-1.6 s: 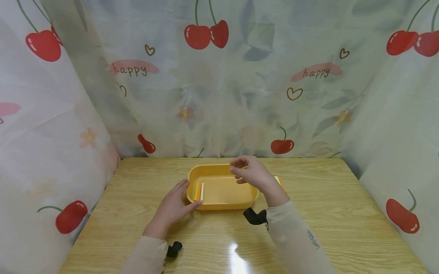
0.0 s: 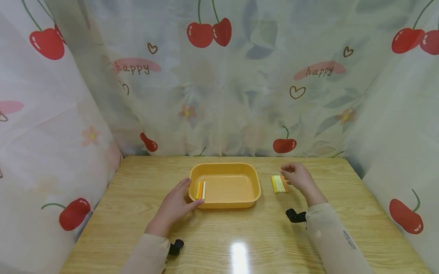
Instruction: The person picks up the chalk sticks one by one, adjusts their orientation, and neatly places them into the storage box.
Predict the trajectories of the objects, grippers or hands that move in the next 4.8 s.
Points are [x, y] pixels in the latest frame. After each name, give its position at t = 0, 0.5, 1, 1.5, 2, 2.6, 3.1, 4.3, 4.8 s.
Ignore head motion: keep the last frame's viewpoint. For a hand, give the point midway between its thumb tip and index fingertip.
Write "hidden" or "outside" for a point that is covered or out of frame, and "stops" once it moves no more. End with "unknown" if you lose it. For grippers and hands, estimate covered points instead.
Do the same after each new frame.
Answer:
orange chalk stick: [285, 183] [285, 183] [285, 184] [285, 184] [286, 185] [289, 186] [288, 181] [263, 169] [243, 168]
right hand: [278, 168] [283, 174] [280, 175] [281, 176] [281, 178] [285, 178] [285, 173] [260, 159] [240, 159]

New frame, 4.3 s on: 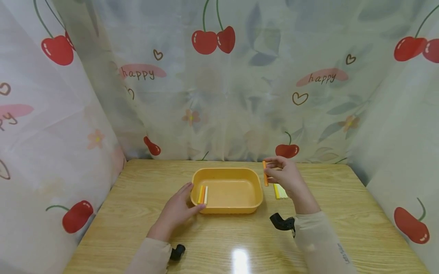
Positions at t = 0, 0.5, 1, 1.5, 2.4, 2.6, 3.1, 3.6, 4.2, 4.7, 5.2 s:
orange chalk stick: [265, 174] [245, 173] [223, 177] [217, 185] [214, 195] [214, 195] [209, 196] stops
right hand: [262, 164] [243, 163] [222, 168] [216, 177] [213, 187] [213, 187] [215, 183] [218, 178] [229, 175] [247, 170] [269, 167]

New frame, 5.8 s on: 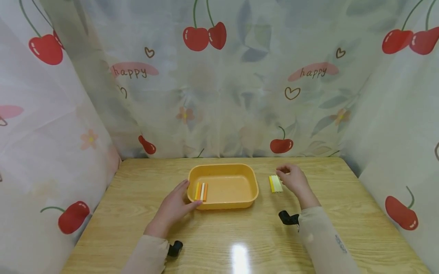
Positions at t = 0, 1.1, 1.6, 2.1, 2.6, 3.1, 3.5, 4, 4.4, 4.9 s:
pale green chalk stick: [279, 183] [279, 184] [281, 184] [281, 184] [283, 185] [284, 181] [282, 176] [274, 170] [259, 169] [238, 168]
right hand: [274, 169] [275, 175] [276, 176] [276, 178] [279, 177] [279, 172] [277, 166] [270, 161] [256, 160] [236, 160]

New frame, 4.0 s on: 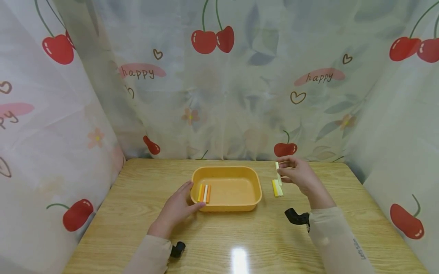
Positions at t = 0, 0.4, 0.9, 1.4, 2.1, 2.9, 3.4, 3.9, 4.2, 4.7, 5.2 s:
pale green chalk stick: [279, 174] [263, 172] [242, 171] [228, 174] [219, 187] [215, 193] [211, 193] stops
right hand: [274, 164] [260, 163] [240, 162] [227, 166] [218, 179] [214, 185] [215, 182] [216, 179] [219, 176] [230, 172] [248, 171]

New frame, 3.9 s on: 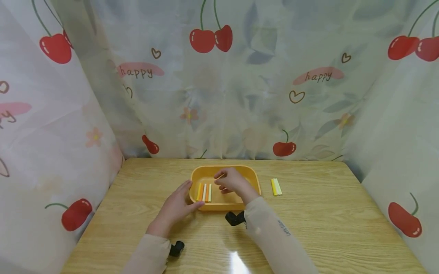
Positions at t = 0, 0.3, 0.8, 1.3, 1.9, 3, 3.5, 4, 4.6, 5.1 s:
right hand: [215, 178] [218, 176] [228, 172] [247, 170] [269, 171] [276, 177] [276, 178] [275, 179] [276, 179] [278, 183]

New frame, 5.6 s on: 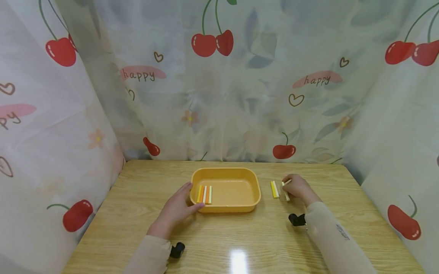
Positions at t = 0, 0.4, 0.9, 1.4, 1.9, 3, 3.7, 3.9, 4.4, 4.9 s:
pale green chalk stick: [285, 191] [288, 187] [285, 180] [272, 177] [251, 176] [221, 182] [218, 191] [217, 192] stops
right hand: [281, 184] [283, 180] [279, 173] [268, 168] [248, 168] [220, 175] [218, 184] stops

